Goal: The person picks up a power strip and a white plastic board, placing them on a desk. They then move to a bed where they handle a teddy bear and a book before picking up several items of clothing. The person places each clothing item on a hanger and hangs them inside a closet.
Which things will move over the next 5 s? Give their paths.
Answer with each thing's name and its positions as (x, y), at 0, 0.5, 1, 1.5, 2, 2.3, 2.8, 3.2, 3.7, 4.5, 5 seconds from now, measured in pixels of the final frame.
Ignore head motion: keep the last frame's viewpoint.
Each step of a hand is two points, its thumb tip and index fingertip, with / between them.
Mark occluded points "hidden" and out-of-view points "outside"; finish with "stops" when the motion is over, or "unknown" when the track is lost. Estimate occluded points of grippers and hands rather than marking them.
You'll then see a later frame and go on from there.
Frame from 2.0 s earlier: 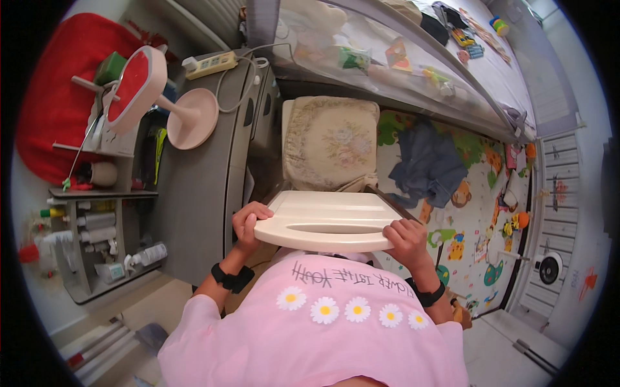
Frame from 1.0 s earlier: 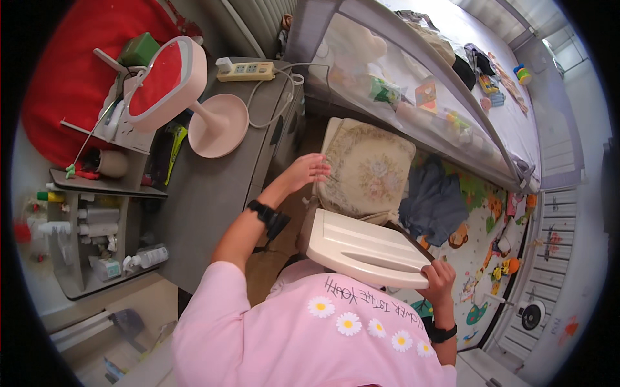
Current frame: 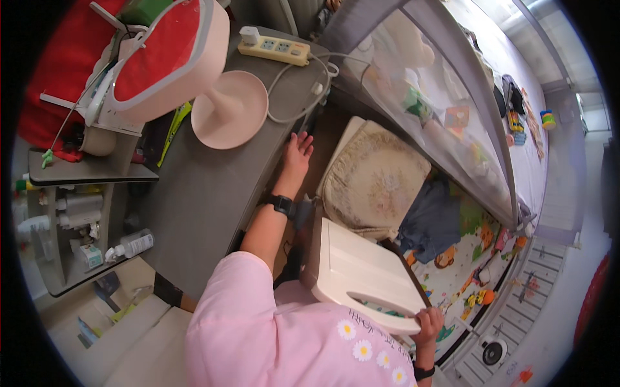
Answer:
white chair with floral cushion: (366, 227) (364, 228) (369, 225) (321, 266) (287, 314) (279, 344) (263, 364) (266, 348) (261, 351) (249, 355) (249, 355)
left hand: (295, 135)/(300, 135) (284, 237)/(289, 233) (286, 350)/(287, 345) (299, 373)/(300, 369) (351, 378)/(351, 375) (352, 384)/(352, 382) outside outside outside outside (290, 365)/(279, 362)
right hand: (407, 317)/(419, 317) (396, 319)/(398, 309) (383, 316)/(389, 315) (315, 372)/(315, 370) outside outside outside outside (349, 348)/(351, 343) (385, 323)/(385, 321) (404, 266)/(402, 266)

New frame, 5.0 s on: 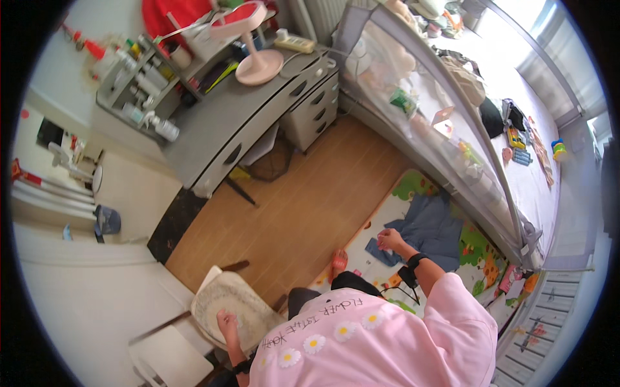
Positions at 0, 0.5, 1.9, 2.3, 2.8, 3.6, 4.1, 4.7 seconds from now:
gray mesh bed guard rail: (431, 131) (431, 131) (431, 131) (397, 81) (388, 81) (387, 91) (395, 89) (405, 103)
left hand: (232, 317)/(223, 311) (282, 153)/(280, 150) outside (355, 0)/(355, 1) (339, 5)/(346, 7) (343, 29)/(343, 24) (340, 33)/(341, 31) (338, 37)/(336, 34)
right hand: (378, 238)/(377, 240) (397, 132)/(395, 133) outside outside (360, 11)/(359, 9) (350, 27)/(349, 34) (345, 35)/(344, 44) (361, 70)/(361, 72)

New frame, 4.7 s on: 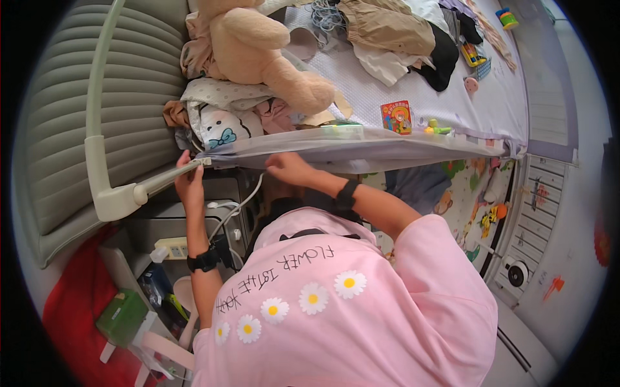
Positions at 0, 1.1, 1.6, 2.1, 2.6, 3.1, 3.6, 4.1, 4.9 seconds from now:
gray mesh bed guard rail: (349, 150) (316, 135) (329, 145) (356, 154) (395, 148) stops
green and white tissue pack: hidden hidden hidden (343, 130) (340, 133) (340, 131) (250, 193) (115, 277) (116, 279)
left hand: (198, 164)/(187, 153) (165, 138)/(147, 148) (166, 150)/(160, 155) (165, 155)/(154, 158) (157, 166)/(147, 171) (182, 158)/(170, 167) (261, 258)/(251, 254) (280, 303)/(273, 300) (271, 255)/(265, 248)
right hand: (271, 171)/(269, 166) (331, 121)/(325, 140) (303, 159)/(299, 155) (311, 174)/(309, 162) (355, 133)/(357, 127) (358, 136)/(352, 121) (280, 176)/(263, 160) (117, 259)/(115, 248) (244, 108)/(243, 99)

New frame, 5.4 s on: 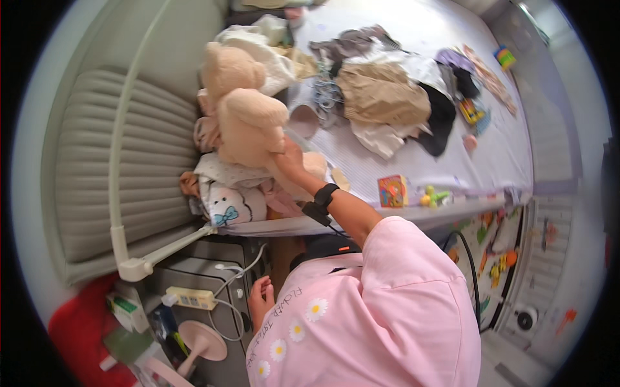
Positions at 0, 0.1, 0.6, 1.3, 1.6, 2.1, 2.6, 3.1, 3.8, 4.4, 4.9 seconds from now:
beige teddy bear: (250, 121) (261, 122) (447, 150) (497, 145) stops
green and yellow toy: (433, 197) (433, 197) (433, 196) (432, 194) (431, 187) (449, 194) (487, 234) hidden hidden hidden hidden
small red picture book: (392, 192) (392, 192) (392, 192) (392, 192) (392, 192) (389, 194) (390, 183) (371, 189) (327, 169) (330, 150) hidden
khaki shorts on hanger: (383, 94) (383, 94) (383, 94) (383, 94) (383, 94) (383, 94) (383, 94) (383, 94) (380, 92) (392, 98) (350, 128)
white shirt with pink print on hanger: (383, 138) (383, 138) (383, 138) (383, 138) (383, 138) (383, 138) (383, 138) (383, 138) (383, 138) (383, 138) (388, 94)
left hand: (270, 286)/(268, 279) (270, 279)/(269, 272) (308, 243)/(308, 238) (369, 228)/(367, 224) (380, 205)/(371, 201) (381, 201)/(370, 195) (382, 186)/(377, 181) (362, 191)/(356, 188) (318, 186)/(316, 183) (374, 147)/(368, 136) (328, 180)/(328, 178)
right hand: (272, 153)/(276, 138) (287, 153)/(291, 135) (460, 186)/(461, 182) (435, 201)/(434, 197) (433, 197)/(433, 192) (437, 219)/(437, 221) (474, 246)/(474, 249) (382, 195)/(376, 192) (343, 114)/(340, 103) (391, 114)/(385, 110) (350, 112)/(348, 106)

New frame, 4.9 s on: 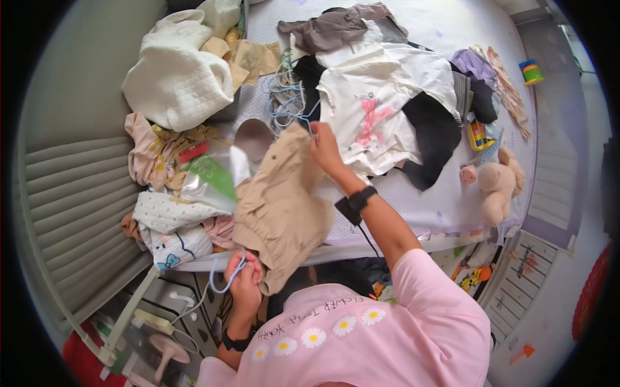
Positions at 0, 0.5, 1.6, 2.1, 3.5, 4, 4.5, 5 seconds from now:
khaki shorts on hanger: (283, 208) (260, 225) (267, 241) (254, 223) (284, 286) (284, 248) (249, 252) (234, 235)
white shirt with pink print on hanger: (373, 111) (380, 129) (458, 212) (449, 214) stops
black cartoon-print garment on hanger: (308, 77) (308, 77) (308, 77) (355, 102) (299, 251) (313, 267) (299, 261) (284, 242)
plain white T-shirt on hanger: hidden (411, 87) (411, 87) (411, 87) (411, 87) (411, 87) (411, 87) (390, 101)
left hand: (255, 263)/(254, 261) (237, 258)/(243, 251) (252, 241)/(258, 236) (229, 233)/(238, 231) (268, 239)/(261, 229) (294, 279)/(292, 266) (267, 275)/(264, 270) (258, 272)/(254, 267)
right hand: (313, 136)/(311, 127) (346, 136)/(348, 133) (424, 204)/(428, 202) (334, 135)/(334, 134) (341, 273)/(333, 269) (307, 212)/(310, 196) (315, 151)/(313, 144) (305, 115)/(314, 115)

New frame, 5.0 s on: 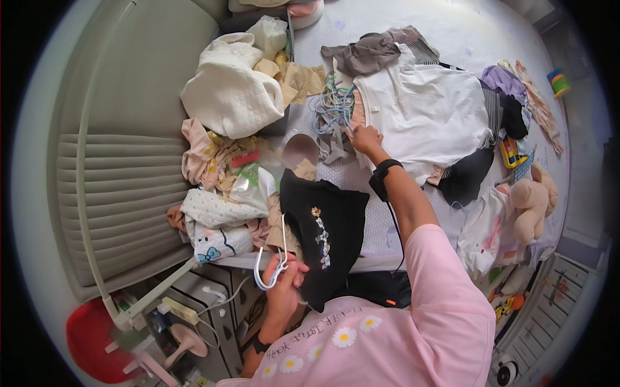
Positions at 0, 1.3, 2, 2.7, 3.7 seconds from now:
khaki shorts on hanger: (279, 224) hidden (314, 245) (271, 237) (278, 213)
black cartoon-print garment on hanger: (323, 232) outside hidden (311, 293) (288, 190)
plain white T-shirt on hanger: (424, 118) (499, 159) (428, 245) (332, 216) (310, 176)
pink shorts on hanger: (358, 111) (358, 111) (358, 111) (358, 111) (395, 153)
left hand: (295, 263)/(292, 259) (311, 247)/(316, 249) (352, 264)/(360, 244) (299, 260)/(303, 265) (316, 239)/(326, 233)
right hand: (349, 133)/(358, 133) (577, 198)/(571, 188) (370, 282)/(378, 233) (354, 240)/(353, 238) (365, 216)/(359, 203)

